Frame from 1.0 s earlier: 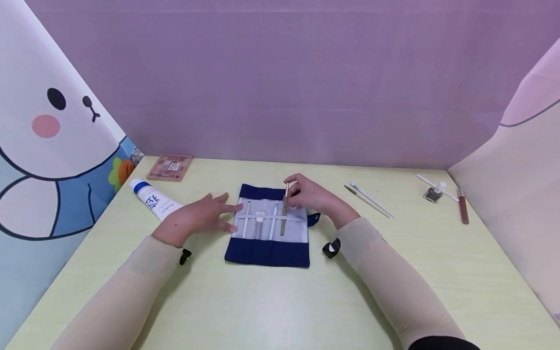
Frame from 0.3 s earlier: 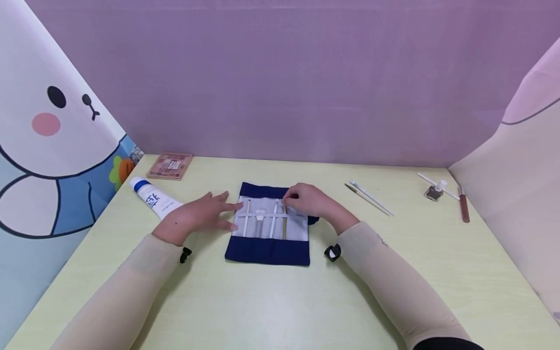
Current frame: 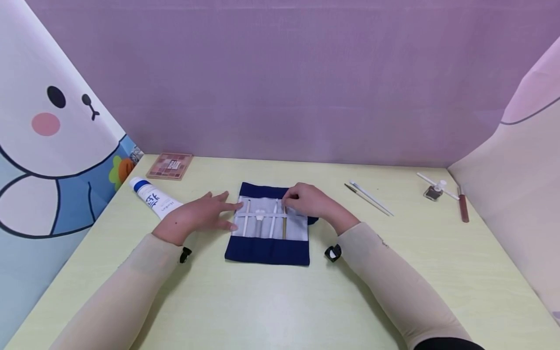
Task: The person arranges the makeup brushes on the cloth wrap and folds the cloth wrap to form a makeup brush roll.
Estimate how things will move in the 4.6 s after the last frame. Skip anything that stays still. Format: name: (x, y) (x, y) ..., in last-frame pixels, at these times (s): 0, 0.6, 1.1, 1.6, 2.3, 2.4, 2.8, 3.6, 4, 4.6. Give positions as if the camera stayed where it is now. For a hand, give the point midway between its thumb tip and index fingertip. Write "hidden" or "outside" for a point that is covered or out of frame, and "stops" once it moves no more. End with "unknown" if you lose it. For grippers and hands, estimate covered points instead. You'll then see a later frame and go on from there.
white makeup brush with dark tip: (365, 198) (365, 198) (365, 198) (365, 198) (364, 198) (364, 198) (363, 199) (361, 201) (357, 200) (342, 191)
right hand: (281, 203) (293, 185) (318, 171) (348, 173) (355, 188) (355, 189) (353, 194) (350, 195) (345, 191) (335, 181)

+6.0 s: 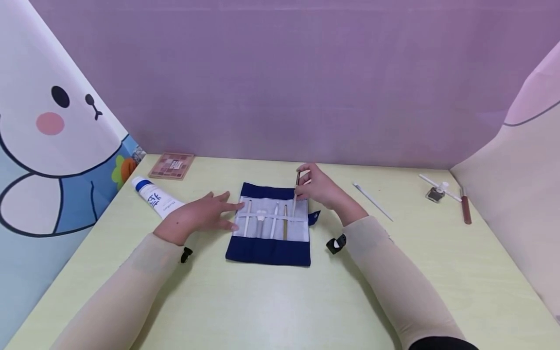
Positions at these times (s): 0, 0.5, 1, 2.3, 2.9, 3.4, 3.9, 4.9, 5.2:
white makeup brush with dark tip: (296, 196) (293, 211) (293, 221) stops
slim all-white makeup brush: (373, 201) (373, 201) (373, 201) (373, 201) (374, 201) (373, 202) (372, 204) (335, 192) (324, 190)
right hand: (295, 181) (290, 197) (290, 207) (346, 172) (361, 187) (360, 191) (358, 193) (328, 178) (319, 175)

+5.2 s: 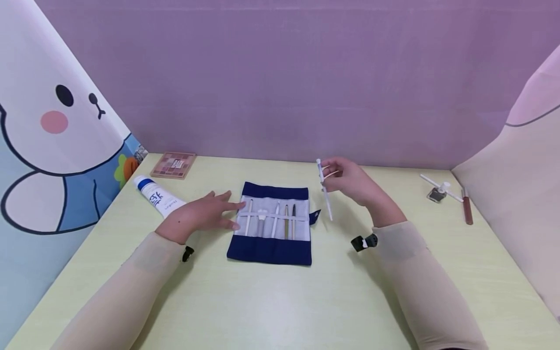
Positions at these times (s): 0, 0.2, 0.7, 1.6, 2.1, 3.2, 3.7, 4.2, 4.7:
slim all-white makeup brush: (325, 190) (317, 186) (307, 186) (303, 204) (302, 213) (302, 220) stops
right hand: (320, 175) (316, 172) (309, 174) (302, 185) (299, 196) (300, 204) (300, 196) (297, 198) (291, 201)

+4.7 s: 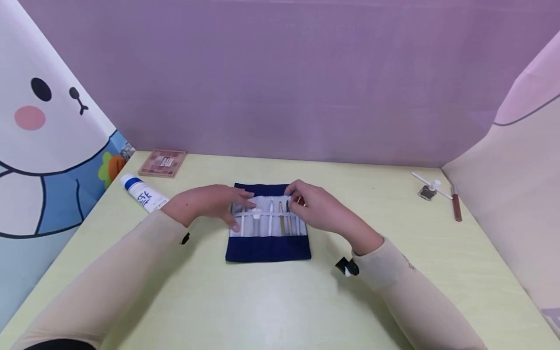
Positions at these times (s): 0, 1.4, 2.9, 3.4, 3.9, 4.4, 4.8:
navy cloth brush wrap: (268, 223) (279, 210) (277, 222) (277, 222) (278, 218) stops
gold-handled makeup brush: (282, 219) (287, 204) (279, 209) (279, 209) (280, 211) (280, 213) hidden
white makeup brush with dark tip: (289, 218) (291, 200) (279, 204) (278, 204) (279, 206) stops
slim all-white makeup brush: (297, 220) (296, 197) (279, 197) (278, 197) (280, 199) stops
left hand: (246, 218) (255, 222) (240, 254) (239, 253) (245, 238) (245, 223) (245, 217)
right hand: (285, 200) (267, 251) (306, 247) (306, 245) (307, 233) (307, 221) (306, 217)

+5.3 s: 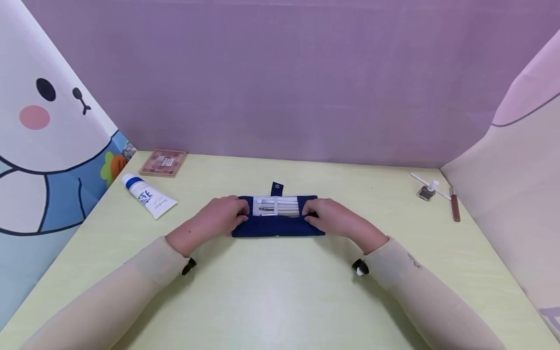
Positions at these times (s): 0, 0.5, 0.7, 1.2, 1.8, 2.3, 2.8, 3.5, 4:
left hand: (245, 218) (249, 228) (250, 231) (252, 235) (251, 235) (250, 229) (251, 216) (252, 212) (263, 216)
right hand: (303, 219) (304, 220) (302, 219) (300, 232) (305, 233) (305, 233) (302, 218) (299, 211) (291, 202)

